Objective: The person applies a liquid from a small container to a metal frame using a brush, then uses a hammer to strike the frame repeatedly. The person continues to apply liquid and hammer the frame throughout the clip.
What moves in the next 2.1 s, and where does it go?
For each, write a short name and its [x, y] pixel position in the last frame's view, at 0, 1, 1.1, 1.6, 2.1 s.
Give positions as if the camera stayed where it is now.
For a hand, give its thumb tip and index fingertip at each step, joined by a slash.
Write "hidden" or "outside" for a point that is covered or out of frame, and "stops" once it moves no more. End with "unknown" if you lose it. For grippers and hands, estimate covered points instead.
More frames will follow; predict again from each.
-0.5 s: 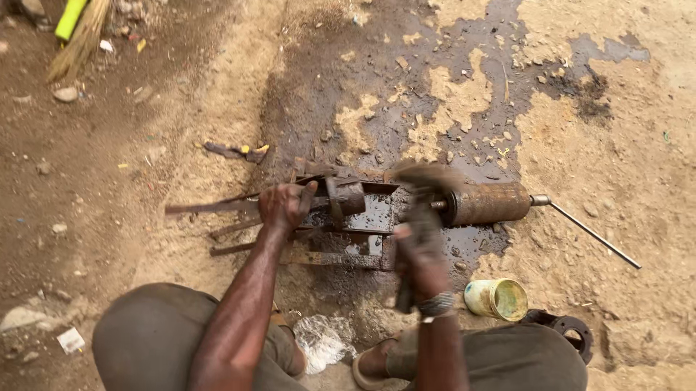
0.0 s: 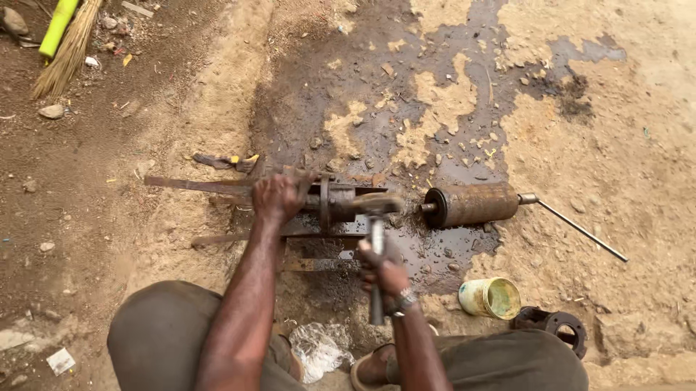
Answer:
hammer with metal handle: [376, 230] [358, 234] [350, 232] [351, 237] [547, 251]
left hand: [321, 169]/[302, 192] [330, 179]/[307, 199] [319, 176]/[307, 184] [323, 168]/[310, 164] [333, 158]/[328, 156]
right hand: [364, 249]/[370, 234] [353, 240]/[357, 234] [341, 258]/[345, 240] [336, 251]/[341, 247] [524, 269]/[527, 265]

